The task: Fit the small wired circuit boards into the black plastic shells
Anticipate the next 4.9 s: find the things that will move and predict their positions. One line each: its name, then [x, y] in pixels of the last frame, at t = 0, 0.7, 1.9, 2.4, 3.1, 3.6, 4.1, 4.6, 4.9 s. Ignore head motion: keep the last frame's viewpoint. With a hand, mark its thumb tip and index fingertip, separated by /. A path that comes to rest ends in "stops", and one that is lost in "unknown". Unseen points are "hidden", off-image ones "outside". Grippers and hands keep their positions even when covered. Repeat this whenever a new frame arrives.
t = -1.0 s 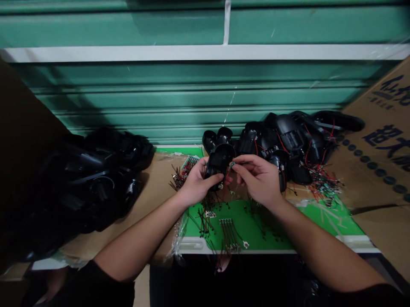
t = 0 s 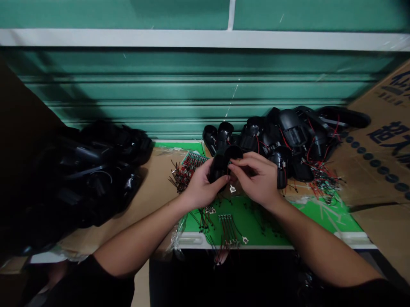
right hand: [232, 166]/[232, 166] [228, 168]/[232, 165] [228, 170]/[228, 172] [229, 172]/[226, 171] [230, 175]/[225, 170] [229, 176]/[224, 170] [232, 172]/[226, 170] stops

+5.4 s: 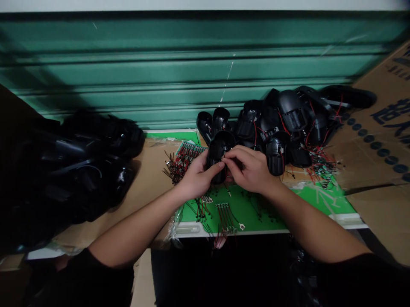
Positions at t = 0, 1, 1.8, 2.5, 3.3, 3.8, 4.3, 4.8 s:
black plastic shell: [219, 153] [214, 155] [214, 155] [214, 147] [237, 126] [253, 111] [348, 82] [324, 95]
small wired circuit board: [223, 157] [218, 157] [218, 158] [218, 150] [242, 126] [260, 108] hidden hidden
left hand: [229, 164]/[225, 157] [219, 160]/[217, 159] [218, 164]/[215, 163] [220, 158]/[216, 154] unknown
right hand: [227, 161]/[223, 162] [223, 169]/[214, 166] [223, 170]/[213, 167] [227, 160]/[219, 154] [215, 166]/[219, 172] [255, 128]/[259, 130] [330, 110]/[339, 100] [310, 112]/[324, 98]

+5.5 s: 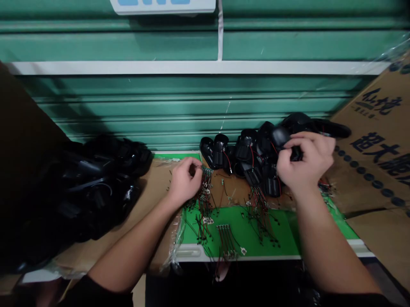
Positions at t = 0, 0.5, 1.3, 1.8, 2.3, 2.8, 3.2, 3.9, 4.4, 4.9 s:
black plastic shell: [143, 158] [142, 154] [169, 156] [169, 152] [176, 148] [210, 165] [215, 170] [219, 175] [223, 177] [224, 178]
small wired circuit board: [223, 182] [223, 182] [221, 184] [222, 188] [225, 188] [225, 190] [226, 174] [224, 175] [226, 180] [227, 182]
left hand: [198, 167]/[200, 167] [154, 163]/[147, 158] [172, 165]/[177, 158] [174, 161]/[163, 154] [187, 152]/[182, 151] [224, 183]/[215, 175] [228, 189]/[222, 176] [230, 191]/[224, 176] [229, 197]/[227, 176] [227, 195]/[226, 176]
right hand: [286, 151]/[286, 150] [227, 185]/[226, 185] [225, 188]/[221, 184] [220, 191]/[221, 186] [223, 194]/[221, 187] [224, 195]/[222, 188] [228, 178]/[227, 170] [228, 177]/[225, 173] [225, 182]/[229, 172] [225, 182]/[231, 173]

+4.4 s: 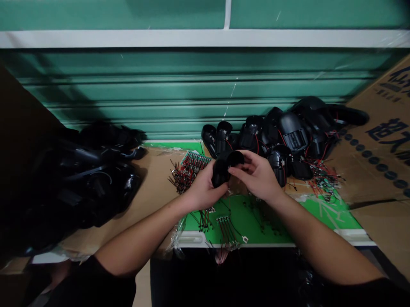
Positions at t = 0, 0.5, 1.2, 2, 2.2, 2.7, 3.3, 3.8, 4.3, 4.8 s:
small wired circuit board: [229, 169] [229, 171] [225, 181] [227, 168] [226, 169] [228, 167] [227, 167] [227, 168] stops
left hand: [231, 186]/[229, 166] [229, 184]/[228, 166] [221, 178]/[220, 162] [238, 181]/[226, 170] [238, 181]/[226, 169] [232, 175]/[225, 167] [229, 172]/[224, 165] [234, 180]/[224, 167] stops
right hand: [227, 171]/[231, 161] [227, 171]/[233, 162] [225, 180]/[227, 183] [229, 173]/[225, 172] [229, 173]/[226, 173] [230, 172]/[226, 172] [229, 172]/[226, 170] [229, 173]/[226, 173] stops

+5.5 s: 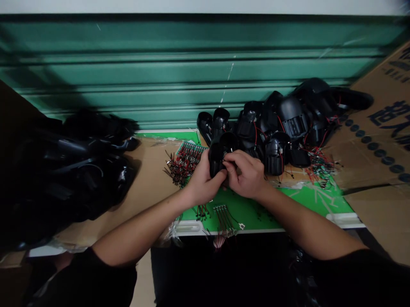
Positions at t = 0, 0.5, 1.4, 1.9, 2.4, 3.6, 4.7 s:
black plastic shell: [221, 152] [223, 154] [214, 151] [209, 147] [248, 110] [289, 107] [289, 107]
small wired circuit board: [224, 159] [225, 158] [219, 152] [216, 147] [257, 104] hidden hidden
left hand: [230, 170]/[222, 156] [230, 173]/[224, 156] [220, 156]/[214, 156] [210, 146]/[213, 143] [215, 153]/[215, 151] [218, 158]/[215, 156] [183, 146]/[184, 148]
right hand: [227, 164]/[223, 163] [222, 161]/[235, 151] [225, 160]/[229, 154] [213, 170]/[219, 167] [259, 127]/[268, 128] [280, 124]/[284, 110] [218, 200]/[215, 195]

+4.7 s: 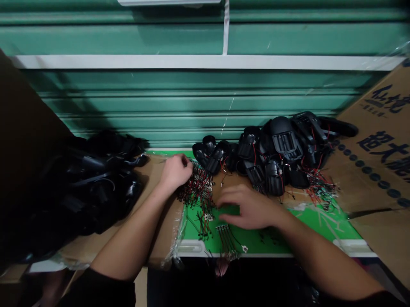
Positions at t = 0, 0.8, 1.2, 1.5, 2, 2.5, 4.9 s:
strip of wired circuit boards: [223, 229] [226, 175] [225, 176] [225, 177] [234, 193] [230, 198] [228, 212]
small wired circuit board: hidden hidden hidden hidden [212, 164] [211, 163] [227, 184]
left hand: [190, 164]/[190, 166] [224, 177]/[220, 186] [221, 177]/[220, 183] [222, 180]/[221, 185] [212, 164]/[211, 172] [213, 162]/[211, 170] unknown
right hand: [222, 218]/[219, 213] [226, 179]/[227, 176] [224, 180]/[226, 179] [222, 182]/[228, 183] [227, 194]/[230, 195] [225, 198]/[228, 197] [227, 185]/[229, 183]

